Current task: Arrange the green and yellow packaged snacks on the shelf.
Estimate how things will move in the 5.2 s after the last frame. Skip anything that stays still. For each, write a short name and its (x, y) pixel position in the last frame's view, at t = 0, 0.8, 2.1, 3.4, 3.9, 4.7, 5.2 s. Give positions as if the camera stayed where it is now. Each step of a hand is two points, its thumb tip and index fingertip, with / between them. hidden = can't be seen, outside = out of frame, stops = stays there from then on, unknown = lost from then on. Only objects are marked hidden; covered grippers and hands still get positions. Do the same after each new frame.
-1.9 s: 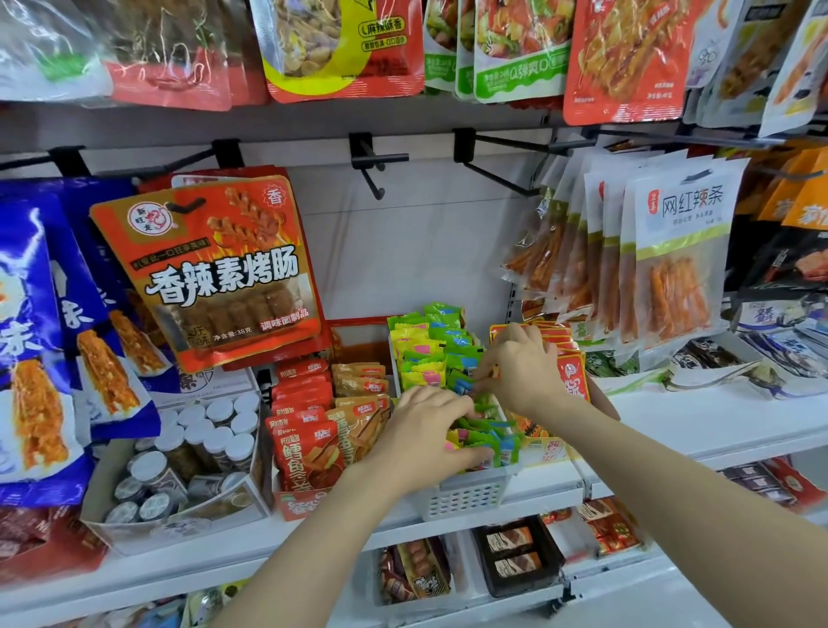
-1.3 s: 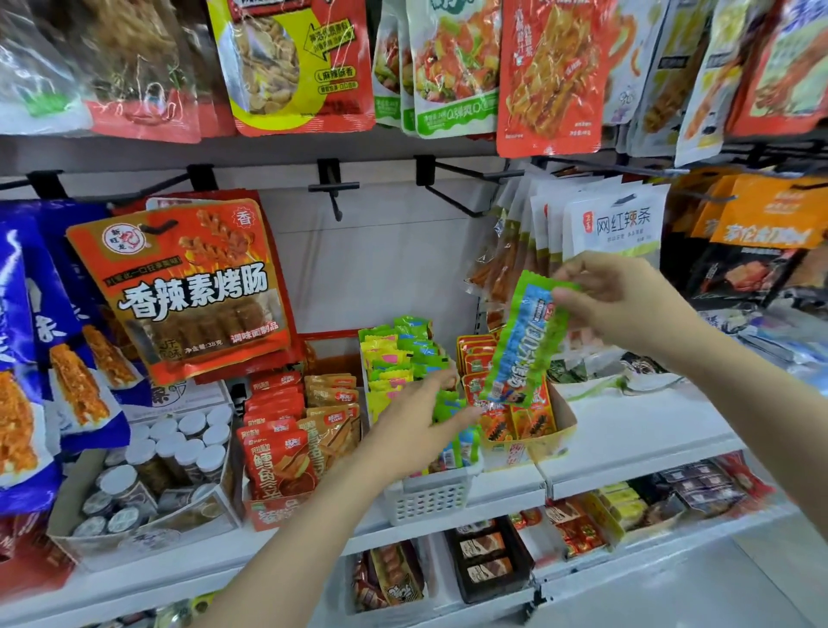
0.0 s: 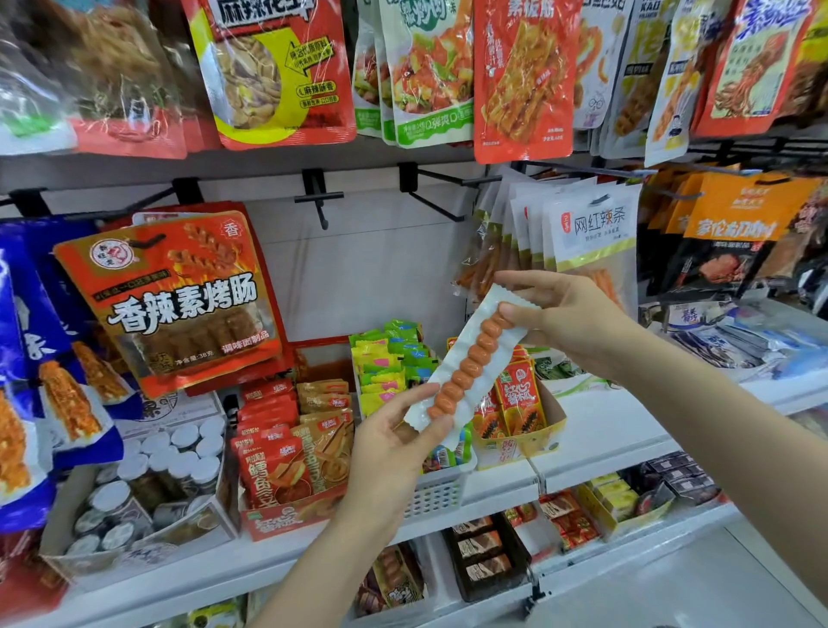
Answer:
green and blue sausage packet: (471, 366) (460, 351) (425, 388) hidden hidden hidden hidden
green and blue sausage packet: hidden hidden hidden (514, 340) (499, 348) (492, 347) (477, 439)
left hand: (452, 417)/(443, 383) (432, 401)/(425, 369) (449, 443)/(427, 403) (459, 430)/(429, 384) (462, 407)/(459, 409) (412, 382)/(440, 390) (456, 398)/(475, 390)
right hand: (499, 310)/(493, 280) (521, 276)/(501, 276) (428, 383)/(436, 377) (533, 279)/(546, 282) (526, 275)/(535, 278) (538, 296)/(532, 293) (519, 505)/(498, 494)

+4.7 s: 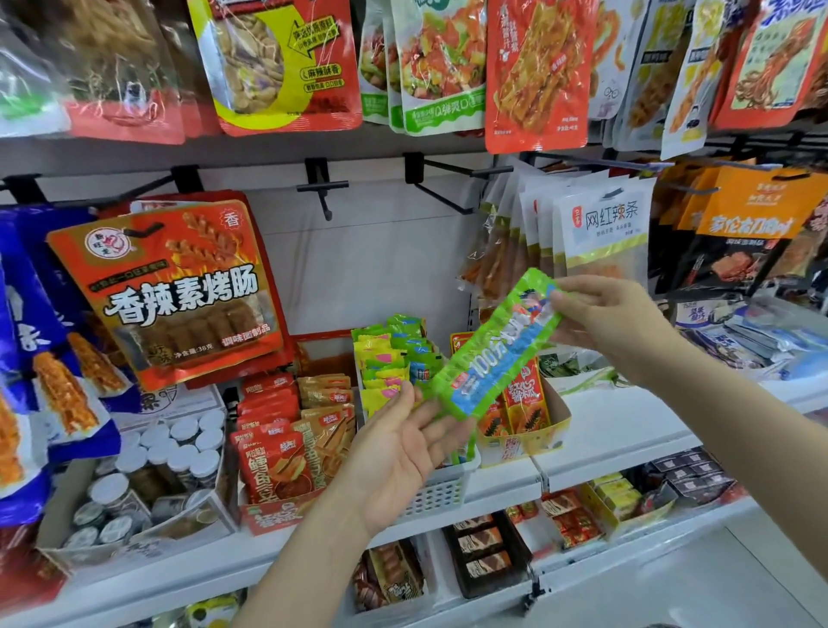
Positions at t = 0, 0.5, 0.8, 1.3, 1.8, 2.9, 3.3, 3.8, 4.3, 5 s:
green and blue sausage packet: (499, 344) (484, 438) (501, 449) (513, 461) (610, 427) (581, 426) stops
green and blue sausage packet: hidden hidden hidden hidden hidden (422, 367) (427, 357) (439, 389) (453, 385) (455, 378)
left hand: (416, 379)/(445, 388) (461, 395)/(481, 388) (483, 395)/(494, 384) (479, 372)/(498, 378) (461, 396)/(459, 377) (447, 418)/(427, 382) (438, 398)/(429, 382) (442, 372)/(452, 375) (429, 351)/(460, 365) (407, 323)/(447, 332)
right hand: (547, 293)/(541, 289) (526, 508)/(504, 496) (501, 442)/(508, 390) (525, 449)/(513, 428) (618, 420)/(627, 425) (426, 365)/(426, 345) (440, 326)/(443, 325) (475, 450)/(479, 442) (480, 433)/(490, 404) (471, 412)/(445, 407)

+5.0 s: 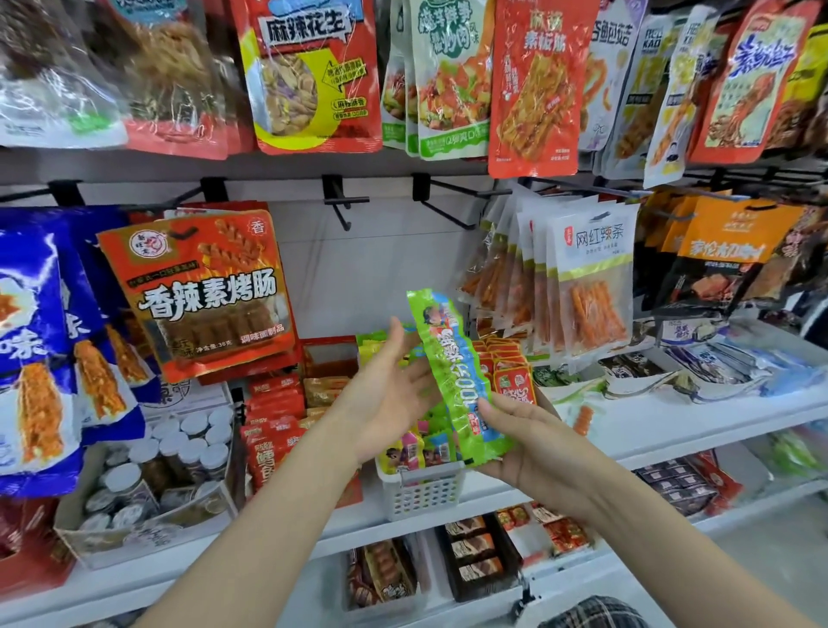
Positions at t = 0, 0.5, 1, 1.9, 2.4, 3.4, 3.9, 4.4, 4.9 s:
green and blue sausage packet: (457, 375) (449, 355) (466, 319) (426, 383) (448, 364) (423, 365) (428, 386) hidden hidden
green and blue sausage packet: hidden hidden hidden hidden hidden hidden hidden (418, 362) (464, 327)
left hand: (415, 324)/(449, 334) (407, 340)/(411, 347) (455, 390)/(433, 362) (441, 405)/(432, 400) (434, 406)/(428, 399) (432, 405)/(432, 396) (432, 406)/(429, 398) (430, 405)/(430, 398) (434, 402)/(430, 383)
right hand: (470, 405)/(447, 402) (496, 340)/(476, 358) (498, 294)/(497, 284) (431, 372)/(429, 371) (470, 333)/(439, 332) (424, 349)/(436, 344) (425, 381)/(429, 380) (416, 365)/(420, 358) (478, 294)/(485, 298)

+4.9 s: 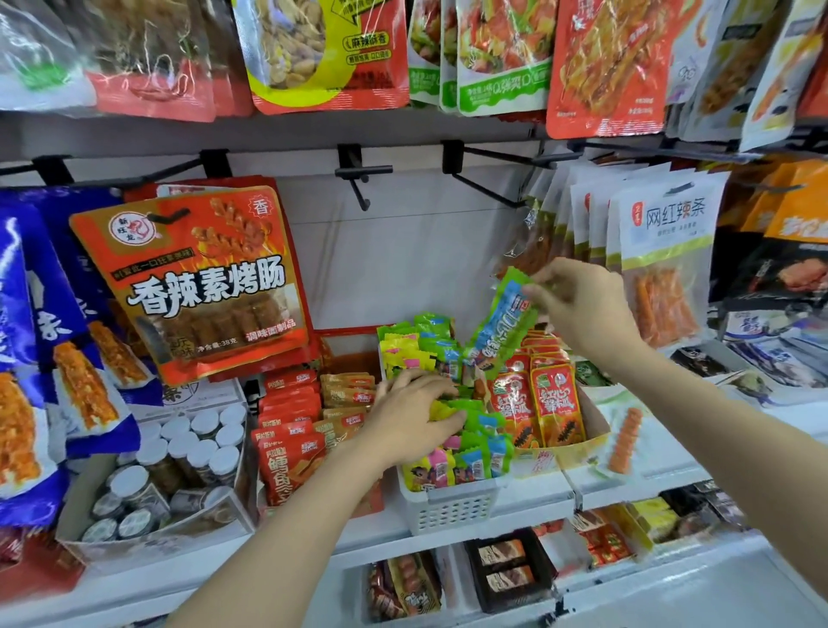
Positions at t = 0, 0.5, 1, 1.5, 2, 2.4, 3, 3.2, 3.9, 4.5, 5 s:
green and blue sausage packet: (502, 325) (518, 328) (490, 325) (507, 323) (497, 332) (501, 324) (532, 287) (508, 288) (454, 364) hidden hidden
green and blue sausage packet: hidden hidden hidden hidden hidden hidden hidden hidden hidden (446, 353) (471, 315)
left hand: (465, 409)/(460, 386) (476, 372)/(470, 350) (445, 367)/(446, 376) (464, 370)/(481, 364) (460, 372)/(466, 364) (474, 373)/(480, 355) (422, 355)/(426, 333) (478, 379)/(457, 351) (464, 392)/(455, 386) (461, 388)/(461, 388) (459, 386)/(461, 368)
right hand: (520, 286)/(528, 290) (541, 270)/(546, 264) (529, 266)/(530, 261) (561, 264)/(539, 262) (531, 281)/(526, 266) (531, 260)/(517, 244) (537, 256)/(546, 243) (526, 258)/(532, 246) (450, 359)/(457, 349) (444, 353)/(446, 342) (497, 280)/(508, 278)

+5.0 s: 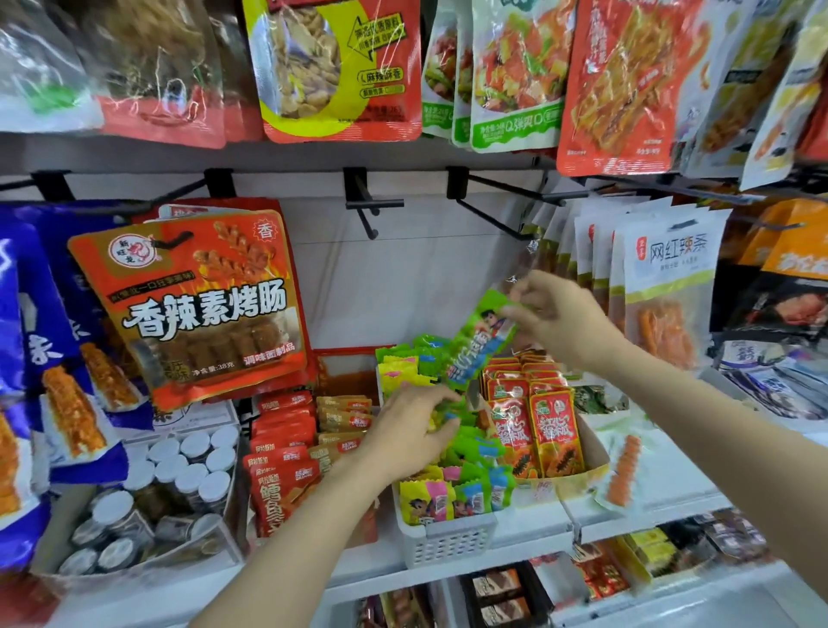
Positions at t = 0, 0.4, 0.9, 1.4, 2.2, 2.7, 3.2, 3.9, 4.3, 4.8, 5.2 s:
green and blue sausage packet: (474, 343) (500, 367) (491, 365) (494, 357) (481, 340) (483, 336) (439, 378) (441, 393) hidden hidden hidden
green and blue sausage packet: hidden hidden hidden hidden hidden hidden hidden hidden hidden (437, 375) (452, 340)
left hand: (460, 414)/(462, 395) (480, 428)/(487, 413) (451, 413)/(453, 396) (479, 458)/(436, 380) (446, 387)/(434, 340) (469, 411)/(453, 395) (456, 423)/(449, 409) (453, 424)/(448, 411) (453, 420)/(448, 408) (440, 403)/(442, 385) (445, 390)/(423, 348)
right hand: (500, 309)/(512, 307) (539, 292)/(549, 295) (538, 296)/(539, 304) (524, 311)/(523, 271) (528, 307)/(527, 280) (513, 310)/(512, 291) (434, 363)/(434, 350) (445, 386)/(445, 375) (448, 358)/(447, 358) (448, 360)/(448, 361) (467, 306)/(467, 301)

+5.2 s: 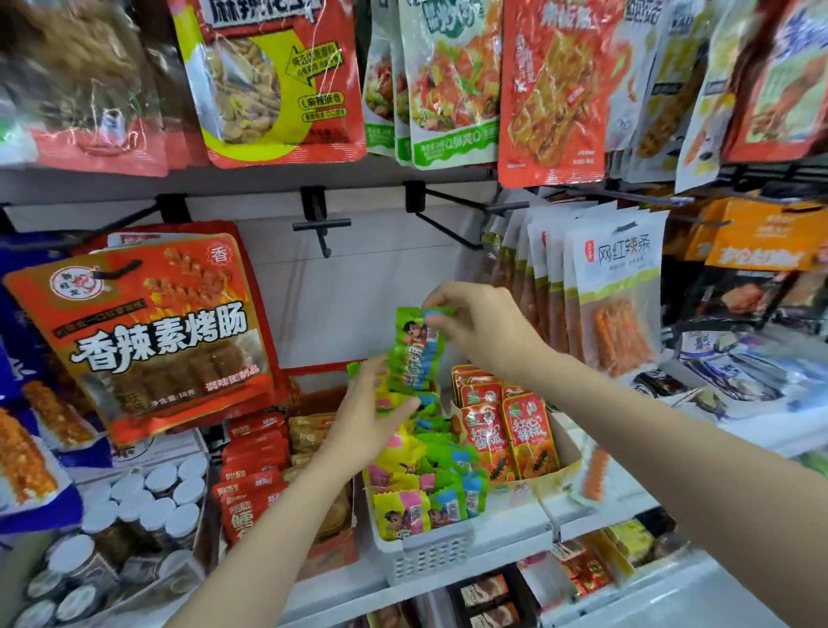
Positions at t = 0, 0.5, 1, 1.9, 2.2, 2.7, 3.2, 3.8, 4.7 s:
green and blue sausage packet: (417, 351) (435, 369) (433, 363) (447, 370) (443, 369) (444, 346) (462, 324) (434, 340) (410, 390)
left hand: (415, 401)/(392, 360) (400, 411)/(402, 426) (367, 391)/(410, 395) (365, 385)/(410, 391) (426, 411)/(443, 402) (410, 392)/(402, 367) (440, 402)/(421, 371) (422, 422)/(414, 411) (421, 422)/(411, 414)
right hand: (429, 316)/(429, 311) (467, 301)/(467, 302) (469, 293)/(467, 296) (473, 309)/(464, 310) (474, 303)/(463, 297) (470, 307)/(481, 321) (481, 296)/(483, 295) (449, 307)/(450, 306) (415, 378)/(419, 380)

